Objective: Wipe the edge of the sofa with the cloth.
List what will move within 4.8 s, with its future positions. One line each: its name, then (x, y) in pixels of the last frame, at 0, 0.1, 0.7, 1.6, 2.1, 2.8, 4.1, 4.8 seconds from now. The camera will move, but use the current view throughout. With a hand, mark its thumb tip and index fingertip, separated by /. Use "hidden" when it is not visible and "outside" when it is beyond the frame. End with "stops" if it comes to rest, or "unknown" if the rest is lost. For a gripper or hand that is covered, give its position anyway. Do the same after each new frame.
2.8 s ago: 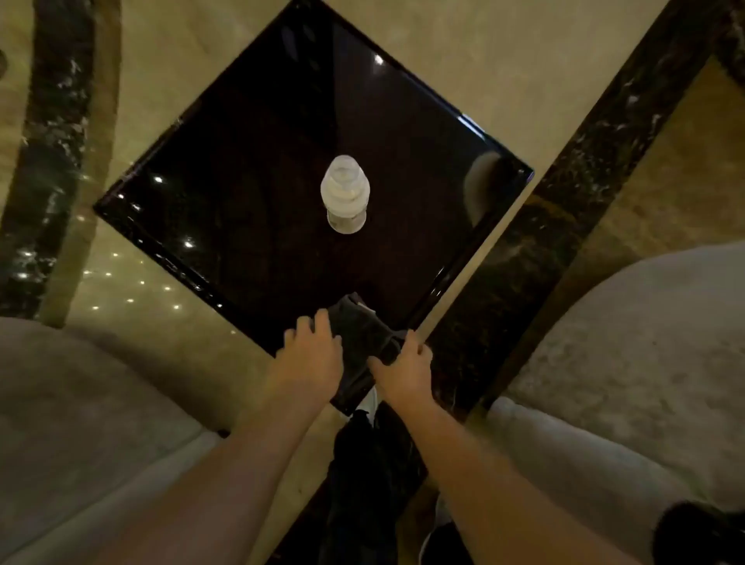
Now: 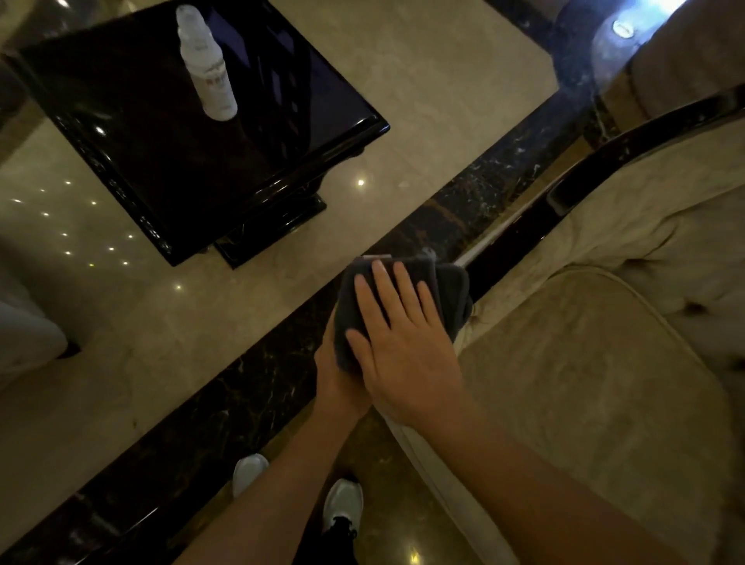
dark gray folded cloth: (402, 305) (438, 298) (605, 164) outside outside outside outside outside
right hand: (352, 328)/(363, 281) (400, 326)/(398, 279) (587, 174)/(587, 150) (703, 85)/(719, 55) outside outside outside outside

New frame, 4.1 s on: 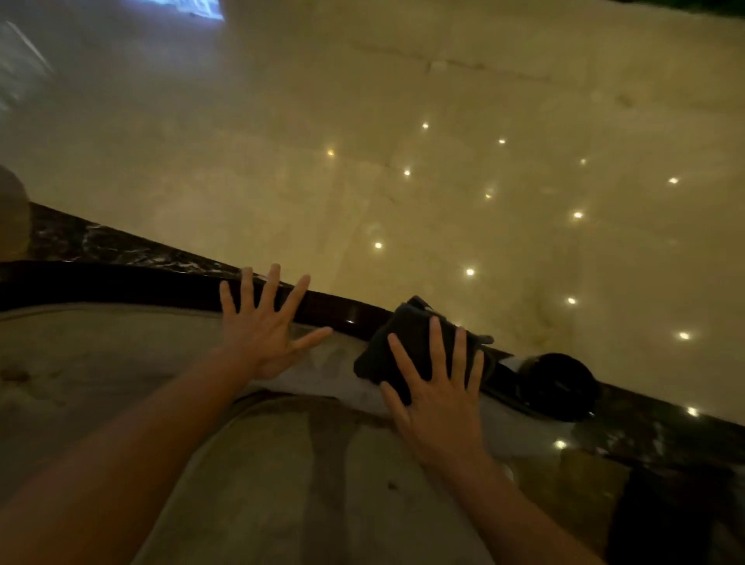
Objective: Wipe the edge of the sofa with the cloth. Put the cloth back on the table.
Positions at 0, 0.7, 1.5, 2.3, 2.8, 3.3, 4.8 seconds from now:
dark gray folded cloth: (421, 352) (591, 389) (574, 378) (490, 367) (570, 372) (602, 473) hidden
left hand: (327, 328)/(304, 269) (461, 293)/(407, 281) (467, 303)/(430, 282) (462, 298)/(436, 278) (460, 299)/(431, 281) (567, 403)/(517, 373) unknown
right hand: (385, 383)/(397, 336) (564, 389)/(590, 360) (520, 382)/(530, 348) (426, 368)/(455, 327) (545, 388)/(548, 353) (592, 414)/(579, 444) unknown

